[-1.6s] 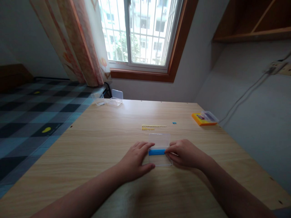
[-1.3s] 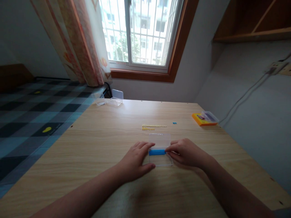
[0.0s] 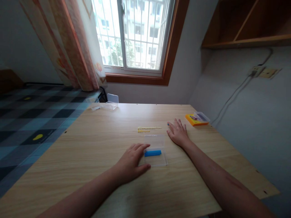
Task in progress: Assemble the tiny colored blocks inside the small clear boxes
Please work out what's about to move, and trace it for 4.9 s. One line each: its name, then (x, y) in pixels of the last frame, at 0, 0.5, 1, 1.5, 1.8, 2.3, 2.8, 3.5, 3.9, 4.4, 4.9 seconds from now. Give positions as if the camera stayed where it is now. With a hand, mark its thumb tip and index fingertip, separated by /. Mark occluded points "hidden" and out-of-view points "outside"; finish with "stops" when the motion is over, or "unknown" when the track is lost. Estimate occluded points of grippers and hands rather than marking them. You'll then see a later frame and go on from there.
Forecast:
tiny blue block: (168, 125) (168, 125) (167, 127) (169, 130) (166, 142) (158, 159) (159, 161) (161, 158) (161, 156) stops
right hand: (168, 131)/(168, 123) (169, 130)/(169, 122) (169, 131)/(167, 127) (171, 131)/(169, 131) (168, 143)/(166, 145) (162, 159)/(159, 163) (164, 162)/(161, 167) (168, 159)/(163, 164) (168, 158)/(163, 161) (168, 157)/(162, 158) (167, 158)/(162, 161)

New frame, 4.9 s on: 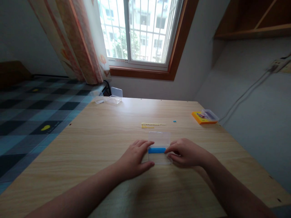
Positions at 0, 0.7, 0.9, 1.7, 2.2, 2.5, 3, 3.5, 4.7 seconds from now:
tiny blue block: hidden hidden hidden (174, 121) (174, 121) (174, 121) (172, 121) (173, 123) (152, 159)
right hand: (171, 156)/(166, 158) (171, 153)/(169, 157) (170, 153)/(170, 158) (170, 147)/(166, 148) (180, 126)/(180, 120) (176, 125)/(176, 119) (173, 123)/(172, 122) (174, 123)/(173, 124) (162, 156)/(155, 158)

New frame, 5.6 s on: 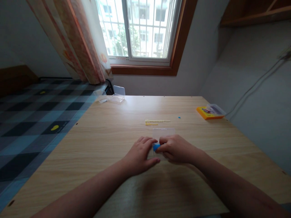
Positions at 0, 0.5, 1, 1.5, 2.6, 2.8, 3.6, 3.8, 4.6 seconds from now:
tiny blue block: (179, 117) (179, 117) (179, 117) (179, 117) (179, 117) (178, 119) (176, 125) (165, 147) (157, 156)
right hand: (163, 152)/(160, 156) (163, 153)/(160, 157) (162, 153)/(161, 158) (162, 153)/(161, 157) (181, 119)/(178, 116) (180, 120)/(178, 119) (176, 126)/(176, 127) (168, 147)/(166, 149) (168, 154)/(158, 158)

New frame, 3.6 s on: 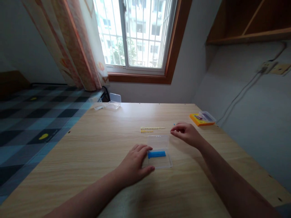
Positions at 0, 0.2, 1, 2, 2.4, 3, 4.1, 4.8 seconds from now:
tiny blue block: (171, 132) (160, 155) (152, 164) (150, 161) stops
tiny blue block: (174, 124) (174, 124) (174, 124) (174, 124) (174, 124) (174, 124) (175, 127) (179, 132)
right hand: (171, 133)/(171, 134) (163, 155)/(161, 157) (163, 162)/(153, 167) (160, 164)/(158, 169) (158, 164)/(158, 170) (160, 160)/(156, 165) (177, 128)/(175, 128) (180, 134)/(179, 135)

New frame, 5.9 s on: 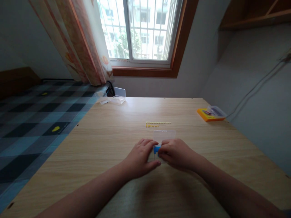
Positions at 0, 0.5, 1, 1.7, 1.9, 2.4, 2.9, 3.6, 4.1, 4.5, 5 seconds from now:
left hand: (159, 164)/(159, 146) (159, 164)/(159, 146) (159, 164)/(159, 147) (159, 164)/(160, 147) (159, 164)/(159, 147) (159, 164)/(159, 147) (159, 164)/(160, 147) (159, 164)/(160, 147) (159, 163)/(158, 147) (156, 159)/(155, 144) (157, 157)/(157, 142)
right hand: (162, 155)/(163, 159) (165, 157)/(167, 162) (165, 157)/(166, 162) (164, 158)/(166, 163) (163, 158)/(165, 162) (163, 157)/(163, 161) (163, 158)/(164, 162) (163, 156)/(162, 159) (170, 131)/(165, 127) (170, 135)/(167, 137) (170, 160)/(165, 150)

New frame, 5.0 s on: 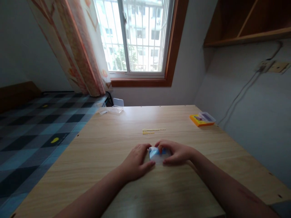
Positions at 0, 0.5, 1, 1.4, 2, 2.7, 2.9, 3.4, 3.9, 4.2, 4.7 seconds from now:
small clear hinged box with blue blocks: (161, 155) (159, 155) (158, 156) (158, 156) (158, 154) (198, 117) stops
left hand: (153, 162)/(152, 148) (151, 160)/(152, 150) (151, 160)/(152, 149) (151, 160)/(152, 150) (151, 156)/(151, 147) (150, 153)/(151, 146) (149, 154)/(151, 147) (149, 155)/(152, 147) (148, 155)/(151, 146) (149, 156)/(152, 147) (150, 156)/(154, 154)
right hand: (165, 165)/(160, 155) (164, 168)/(161, 159) (163, 170)/(161, 160) (163, 170)/(161, 160) (166, 165)/(162, 154) (197, 119)/(199, 113) (198, 117)/(202, 111) (195, 118)/(200, 115) (200, 128)/(203, 119) (195, 133)/(194, 126) (188, 138)/(187, 131)

